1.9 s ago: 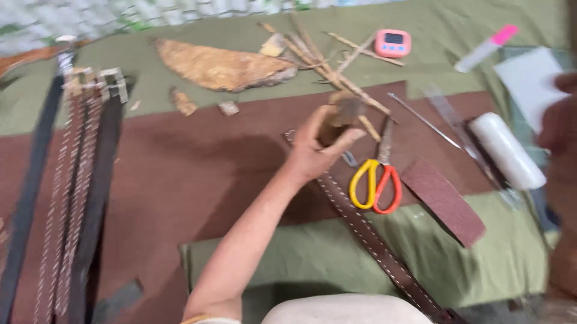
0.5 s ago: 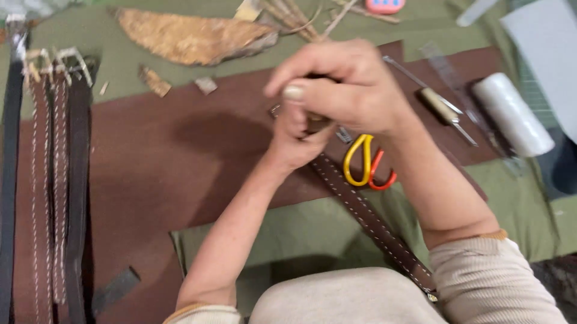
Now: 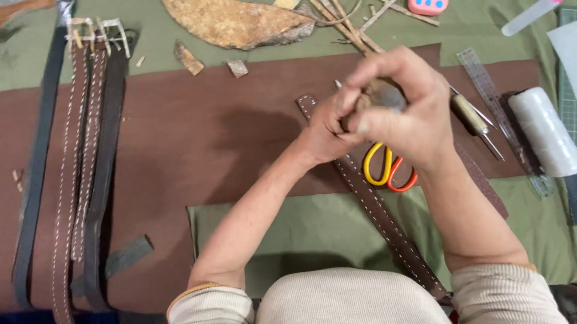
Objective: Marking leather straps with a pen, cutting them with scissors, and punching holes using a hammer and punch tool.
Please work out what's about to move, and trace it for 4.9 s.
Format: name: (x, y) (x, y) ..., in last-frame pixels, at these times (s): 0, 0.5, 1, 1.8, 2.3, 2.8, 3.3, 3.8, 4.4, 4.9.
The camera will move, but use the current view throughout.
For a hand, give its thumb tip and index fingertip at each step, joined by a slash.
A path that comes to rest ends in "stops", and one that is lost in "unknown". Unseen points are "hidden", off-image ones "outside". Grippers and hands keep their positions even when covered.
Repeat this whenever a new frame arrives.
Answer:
chisel with dark wooden handle: (371, 103) (402, 154) (462, 153) (506, 128) (507, 131) (468, 124) stops
awl with light wooden handle: (474, 122) (474, 122) (474, 122) (474, 122) (474, 122) (474, 122) (458, 122) (461, 123) (374, 127) (369, 125)
left hand: (372, 121)/(375, 107) (302, 151)/(304, 146) (325, 163)/(326, 155) (321, 160)/(324, 155) (322, 159)/(324, 155) (321, 159)/(324, 155) (321, 159)/(324, 154) (322, 166)/(333, 154) (329, 167)/(332, 147) (330, 167)/(331, 146)
right hand: (343, 108)/(358, 86) (428, 183)/(457, 151) (535, 178)/(519, 165) (555, 163)/(550, 159) (534, 168)/(551, 169) (480, 149)/(486, 143) (453, 134)/(465, 123) (454, 130)/(460, 116) (378, 134)/(388, 125) (374, 132)/(386, 124)

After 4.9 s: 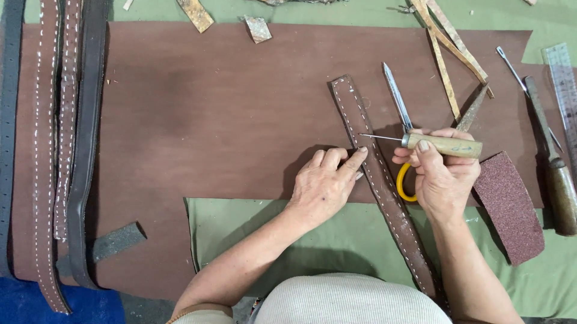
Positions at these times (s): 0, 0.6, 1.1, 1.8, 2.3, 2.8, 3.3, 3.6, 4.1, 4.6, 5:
awl with light wooden handle: (426, 144) (422, 142) (420, 129) (532, 129) (531, 24) stops
scissors with yellow and red handles: (446, 144) (446, 144) (446, 144) (446, 144) (446, 151) (470, 167) (372, 212) (389, 232) (457, 189) (476, 165) (479, 180)
left hand: (355, 172)/(362, 149) (355, 173)/(362, 150) (354, 173)/(361, 150) (356, 171)/(360, 151) (355, 170)/(360, 152) (358, 173)/(361, 157) (380, 205)/(391, 199) (394, 214)/(409, 229) (388, 211)/(387, 188) (352, 155)/(345, 128) (370, 100)/(348, 81)
right hand: (422, 143)/(438, 134) (414, 142)/(430, 132) (406, 126)/(424, 123) (544, 150)/(528, 144) (446, 168)/(468, 140) (477, 171)/(493, 157) (402, 217)/(393, 208) (395, 195)/(402, 173) (412, 169)/(411, 161) (415, 153)/(423, 148) (422, 165)/(427, 159)

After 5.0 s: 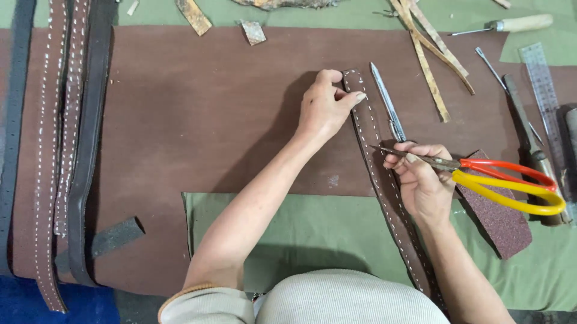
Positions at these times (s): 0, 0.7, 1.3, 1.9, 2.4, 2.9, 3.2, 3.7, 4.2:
scissors with yellow and red handles: (462, 168) (504, 139) (443, 117) (509, 161) (467, 117) (467, 113) (465, 112) (451, 93) (452, 95)
silver pen: (388, 103) (388, 103) (409, 76) (495, 114) (487, 126) stops
left hand: (358, 97)/(339, 80) (360, 97)/(352, 72) (345, 80)/(346, 70) (367, 71)/(369, 58) (370, 71)/(369, 60) (370, 72)/(369, 62) (370, 72)/(369, 62) (370, 69)/(371, 59) (477, 113)/(502, 67)
right hand: (409, 157)/(414, 151) (449, 109)/(460, 107) (403, 93)/(408, 91) (452, 139)/(464, 135) (410, 113)/(417, 111) (412, 110)/(416, 108) (409, 110)/(414, 107) (398, 108)/(401, 103) (398, 116)/(404, 109)

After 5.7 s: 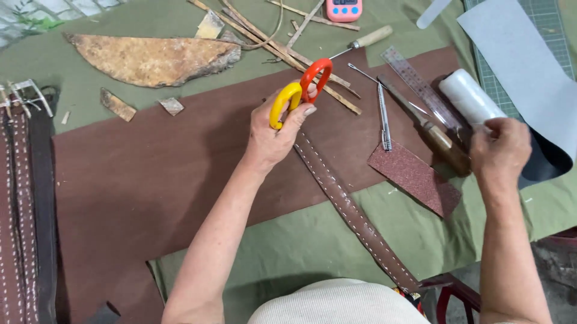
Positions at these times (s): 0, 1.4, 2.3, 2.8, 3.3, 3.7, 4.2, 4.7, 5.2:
chisel with dark wooden handle: (426, 126) (405, 135) (352, 81) (349, 81) (345, 80) (341, 80) (385, 17) (358, 93) (409, 134)
scissors with yellow and red handles: (295, 101) (296, 101) (291, 101) (293, 104) (292, 102) (292, 106) (297, 109) (291, 116) (295, 112)
left hand: (310, 105)/(309, 88) (311, 107)/(307, 85) (307, 108)/(305, 86) (304, 109)/(306, 93) (304, 107)/(303, 97) stops
right hand: (483, 130)/(487, 125) (426, 128)/(417, 119) (409, 115)/(380, 74) (431, 79)/(443, 35) (418, 137)/(363, 87) (376, 117)/(363, 81) (424, 96)/(440, 43) (422, 118)/(410, 98) (411, 146)/(418, 132)

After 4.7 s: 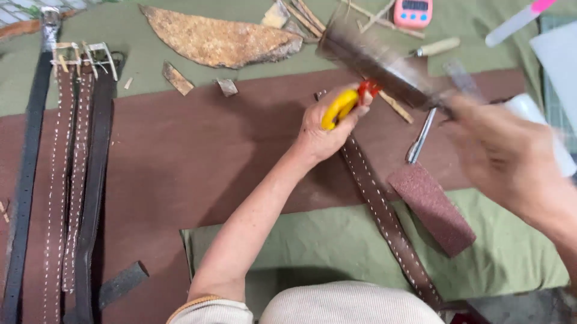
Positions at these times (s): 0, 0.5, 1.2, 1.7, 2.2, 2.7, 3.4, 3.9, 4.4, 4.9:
chisel with dark wooden handle: (419, 95) (458, 146) (475, 137) (475, 137) (475, 137) (475, 137) (475, 137) (475, 137) (471, 119) (417, 68)
scissors with yellow and red handles: (346, 108) (354, 104) (322, 96) (309, 93) (311, 94) (315, 94) (326, 103) (333, 98) (334, 98) (340, 105)
left hand: (361, 104)/(362, 90) (362, 106)/(368, 92) (335, 94)/(329, 84) (319, 87)/(310, 77) (324, 89)/(317, 78) (327, 89)/(321, 78) (343, 101)/(345, 91) (349, 102)/(355, 94) (346, 103)/(352, 97) (349, 109)/(360, 105)
right hand: (482, 130)/(474, 108) (456, 159)/(468, 146) (333, 162)/(345, 137) (333, 160)/(344, 137) (333, 161)/(344, 137) (333, 160)/(345, 137) (334, 160)/(343, 138) (412, 145)/(416, 135) (466, 133)/(481, 117) (439, 79)/(446, 51)

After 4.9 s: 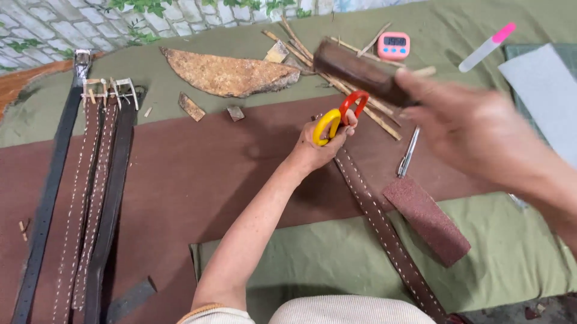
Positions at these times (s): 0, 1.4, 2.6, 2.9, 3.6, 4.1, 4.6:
chisel with dark wooden handle: (397, 90) hidden (472, 163) stops
scissors with yellow and red handles: (337, 124) (339, 122) (328, 124) (308, 128) (300, 119) (309, 119) (325, 121)
left hand: (345, 127)/(355, 123) (343, 132)/(346, 130) (340, 121)/(344, 119) (318, 120)/(317, 115) (315, 112)/(312, 108) (321, 115)/(320, 108) (341, 120)/(341, 115)

